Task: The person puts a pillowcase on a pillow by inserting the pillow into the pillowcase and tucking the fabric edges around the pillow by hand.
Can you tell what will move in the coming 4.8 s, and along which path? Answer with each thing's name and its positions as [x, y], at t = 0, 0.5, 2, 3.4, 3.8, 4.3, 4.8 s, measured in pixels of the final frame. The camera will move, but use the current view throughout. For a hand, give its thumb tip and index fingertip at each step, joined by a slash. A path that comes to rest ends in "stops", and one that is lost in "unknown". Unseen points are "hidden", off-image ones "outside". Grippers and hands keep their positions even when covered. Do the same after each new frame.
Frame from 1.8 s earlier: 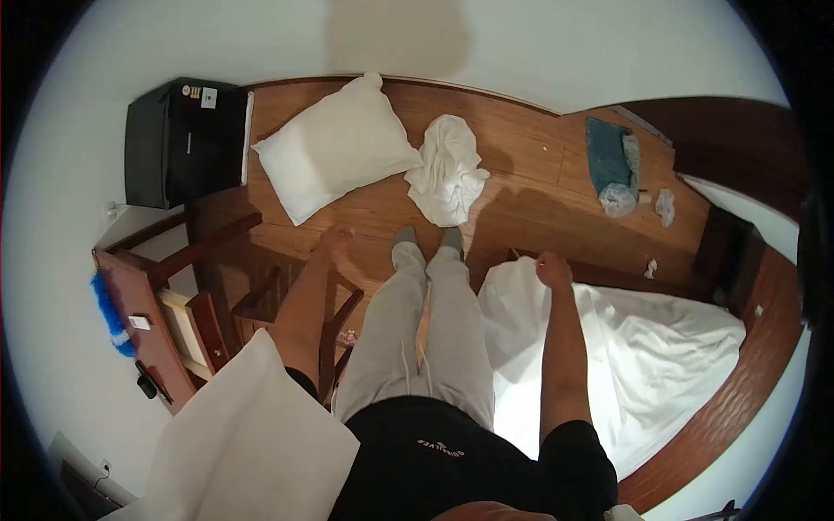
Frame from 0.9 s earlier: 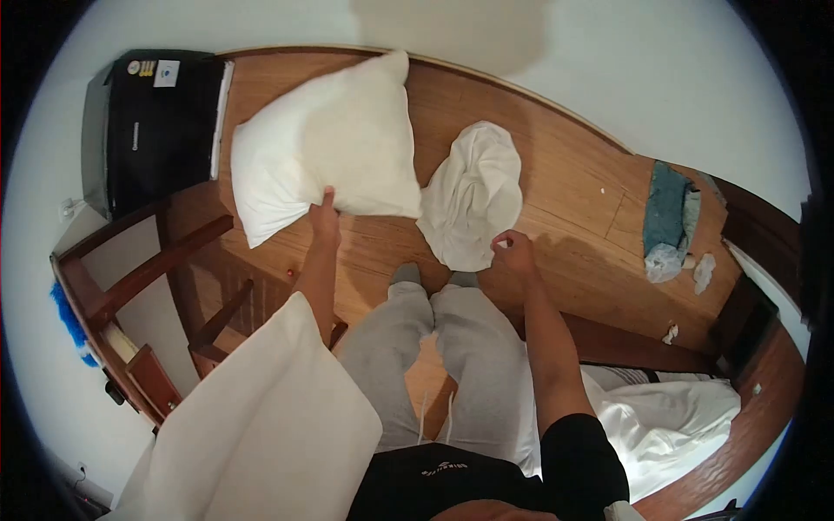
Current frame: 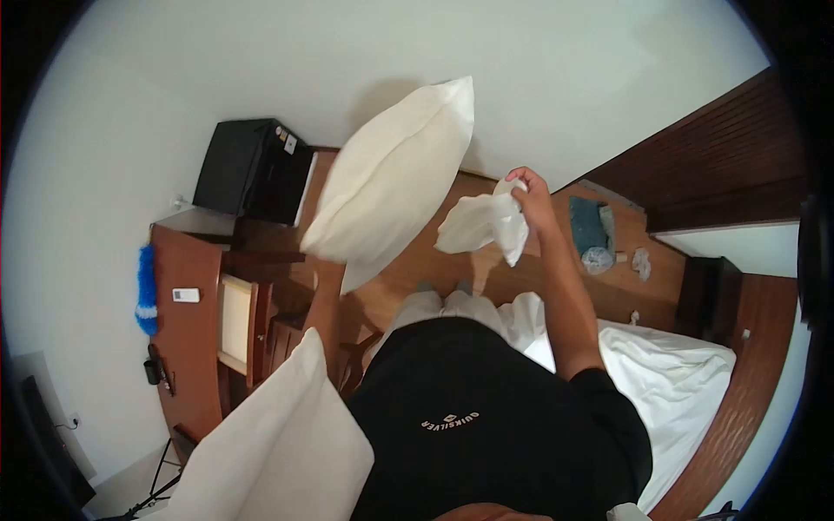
white pillow: [391, 180] [348, 215] [578, 259] [741, 330] [753, 336] [755, 335] [748, 343]
white pillowcase: [485, 221] [496, 219] [657, 252] [770, 341] [777, 349] [775, 347] [768, 345]
white duvet: [652, 384] [652, 384] [652, 384] [652, 384] [652, 384] [636, 445] [632, 440]
left hand: [334, 221]/[330, 220] [281, 208]/[287, 211] [640, 252]/[631, 243] [763, 325]/[760, 323] [771, 336]/[771, 333] [769, 335]/[770, 336] [764, 334]/[764, 336]
right hand: [516, 187]/[512, 177] [538, 175]/[542, 163] [653, 252]/[658, 247] [745, 372]/[743, 373] [736, 379]/[733, 382] [724, 367]/[721, 373] [722, 345]/[717, 347]

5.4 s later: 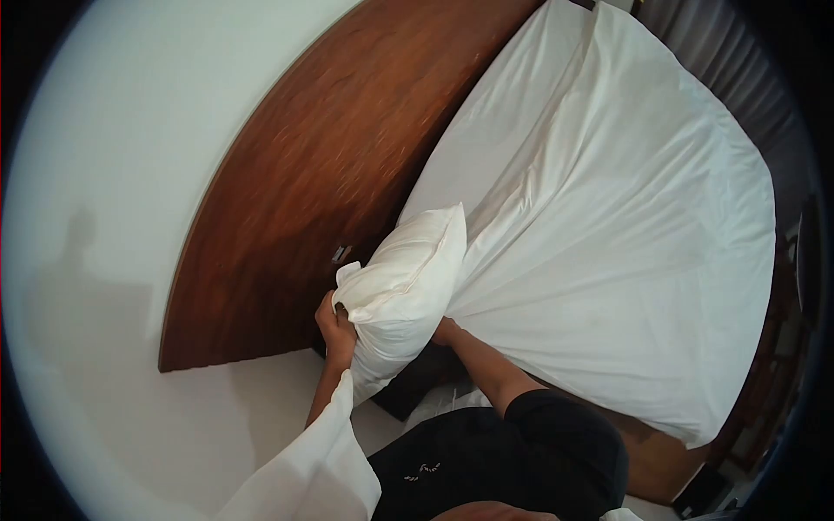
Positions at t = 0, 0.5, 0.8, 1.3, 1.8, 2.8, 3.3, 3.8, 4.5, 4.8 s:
white pillow: [401, 293] [350, 252] [358, 201] [504, 175] [493, 188] [479, 190] stops
white pillowcase: [347, 275] [313, 220] [286, 172] [433, 143] [440, 137] [487, 120] [482, 143] [458, 129] [433, 141] [435, 135]
white duvet: [625, 228] [634, 271] [648, 218] stops
left hand: [339, 301]/[346, 295] [275, 259]/[280, 246] [281, 206]/[289, 201] [510, 196]/[489, 186] [519, 177]/[508, 174] [458, 152]/[452, 116] [457, 174]/[434, 135] [411, 141]/[402, 141] [439, 161]/[421, 151] [451, 159]/[434, 149]
right hand: [419, 328]/[414, 317] [447, 293]/[459, 281] [422, 216]/[423, 195] [577, 184]/[556, 182] [560, 193]/[581, 165] [568, 107]/[561, 93] [593, 154]/[586, 154] [559, 107]/[551, 107] [508, 109]/[502, 108] [505, 111]/[497, 110]

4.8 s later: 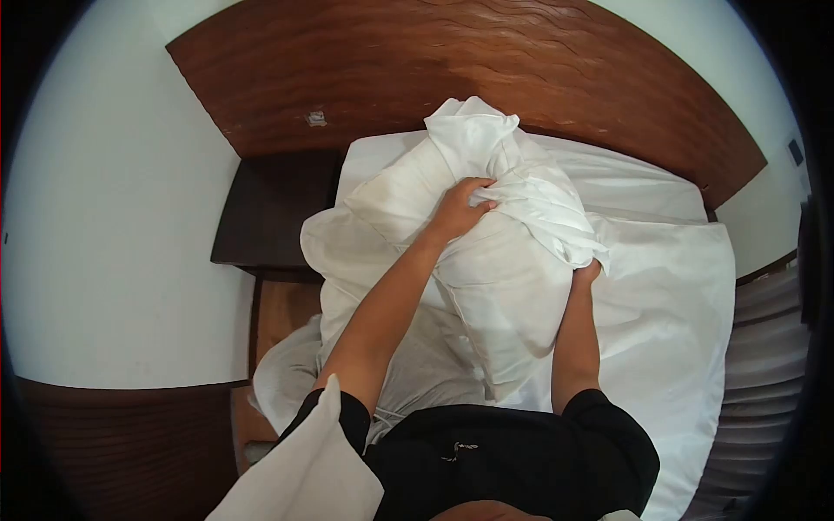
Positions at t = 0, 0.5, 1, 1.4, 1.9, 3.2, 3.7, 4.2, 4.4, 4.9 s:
white pillow: [489, 267] [488, 271] [483, 282] [627, 225] [529, 257] [501, 264] stops
white pillowcase: [515, 182] [499, 191] [465, 192] [493, 161] [434, 301] [422, 321] [406, 258] outside [411, 70] [408, 173]
left hand: [494, 205]/[492, 180] [464, 204]/[457, 191] [424, 239]/[421, 217] [417, 154]/[438, 151] [396, 196]/[423, 191] [396, 221]/[398, 189] [299, 125]/[307, 129] outside [354, 139]/[358, 126] [382, 250]/[375, 240]
right hand: [593, 245]/[588, 237] [600, 237]/[592, 228] [575, 236]/[576, 225] [681, 275]/[691, 262] [563, 348]/[565, 346] [369, 254]/[366, 244] [385, 193]/[378, 153] outside [534, 86]/[529, 72] [500, 158]/[498, 153]

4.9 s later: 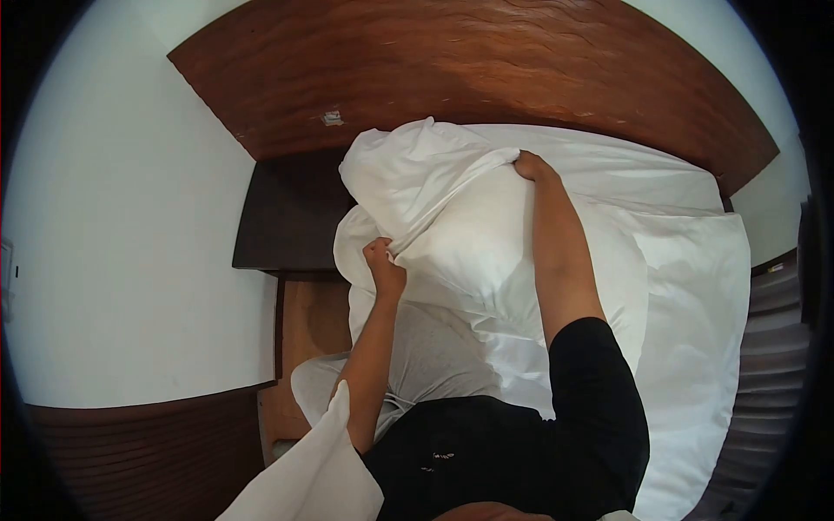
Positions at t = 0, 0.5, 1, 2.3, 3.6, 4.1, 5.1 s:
white pillow: [508, 258] [508, 258] [508, 258] [508, 258] [508, 258] [495, 281] [507, 293]
white pillowcase: [420, 176] [420, 167] [399, 180] [384, 192] [404, 201] [396, 208] [407, 223]
left hand: [397, 251]/[391, 242] [371, 217]/[360, 206] [359, 245]/[370, 253] [339, 255]/[335, 254] [402, 270]/[405, 276] [423, 328]/[404, 307] [425, 342]/[413, 323]
right hand: [510, 156]/[508, 151] [520, 155]/[522, 164] [477, 143]/[472, 127] [437, 187]/[440, 150] [469, 156]/[477, 151] [464, 198]/[464, 201] [483, 174]/[477, 171]

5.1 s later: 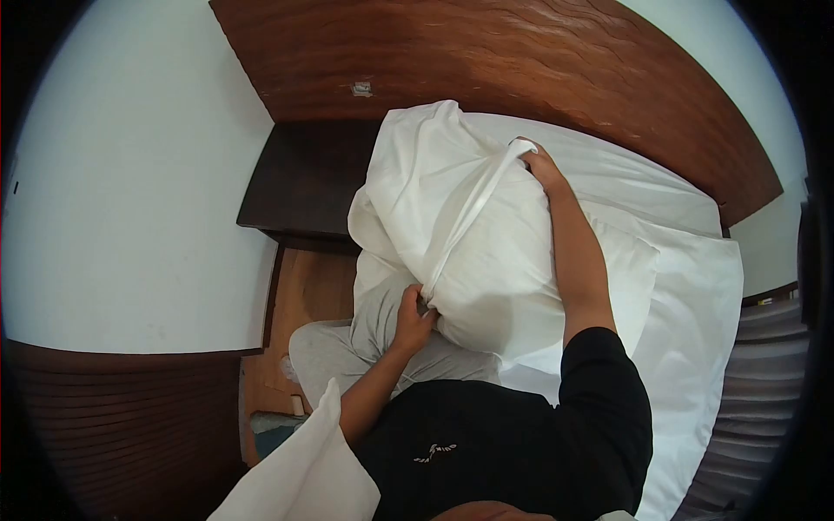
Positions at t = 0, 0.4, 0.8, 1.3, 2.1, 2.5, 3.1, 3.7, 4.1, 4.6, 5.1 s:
white pillow: [528, 267] [538, 272] [546, 273] [549, 288] [547, 283] [559, 279] [546, 266] [541, 294] [546, 312] [546, 328] [531, 324]
white pillowcase: [437, 189] [446, 186] [450, 182] [428, 181] [424, 189] [435, 186] [443, 183] [434, 166] [432, 145] [439, 141] [435, 159]
left hand: [439, 310]/[430, 289] [446, 260]/[438, 265] [456, 252]/[449, 256] [451, 256]/[450, 250] [466, 293]/[460, 284] [466, 301]/[469, 294] [474, 242]/[459, 223] [456, 195]/[442, 190] [450, 161]/[454, 165] [461, 164]/[450, 165] [486, 196]/[478, 192]
right hand: [513, 156]/[507, 152] [553, 170]/[550, 166] [572, 191]/[582, 181] [462, 281]/[458, 245] [446, 231]/[449, 220] [446, 224]/[450, 213] [529, 148]/[534, 137] [501, 195]/[493, 171] [479, 199]/[480, 163] [457, 221]/[466, 190] [480, 199]/[475, 178]

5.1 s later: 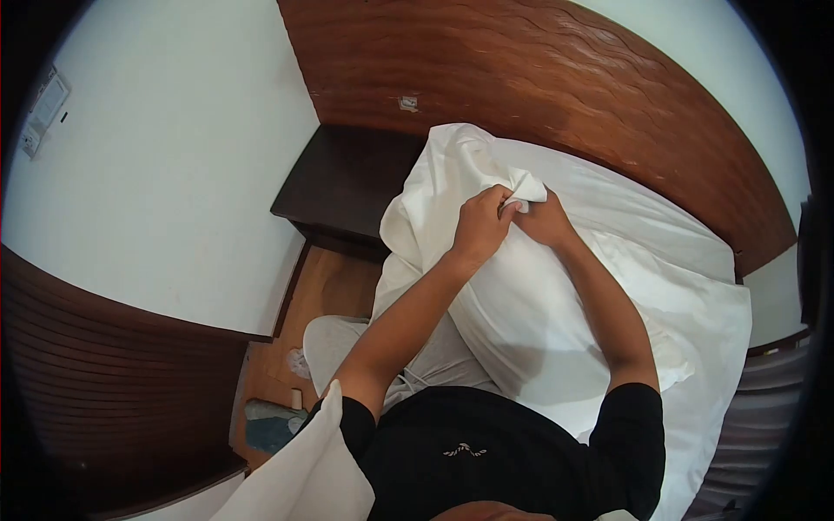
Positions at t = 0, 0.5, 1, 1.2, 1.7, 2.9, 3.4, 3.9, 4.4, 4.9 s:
white pillow: [547, 319] [564, 330] [545, 332] [543, 334] [539, 325] [537, 298] [517, 242] [485, 297] [481, 304] [481, 304]
white pillowcase: [476, 169] [495, 163] [516, 167] [519, 155] [508, 174] [510, 176] [504, 41] [481, 168] [470, 176] [472, 172]
left hand: [517, 206]/[510, 202] [521, 199]/[515, 190] [523, 190]/[523, 183] [521, 179]/[526, 170] [514, 211]/[510, 201] [462, 235]/[461, 231] [456, 59]/[457, 60] [418, 187]/[428, 192] [418, 205]/[415, 206] [417, 203]/[424, 204]
right hand: [510, 211]/[508, 192] [543, 252]/[542, 214] [518, 224]/[519, 198] [510, 228]/[512, 200] [518, 213]/[517, 193] [583, 214]/[579, 192] [628, 140]/[629, 130] [556, 224]/[562, 223] [549, 236]/[544, 225] [560, 235]/[555, 226]

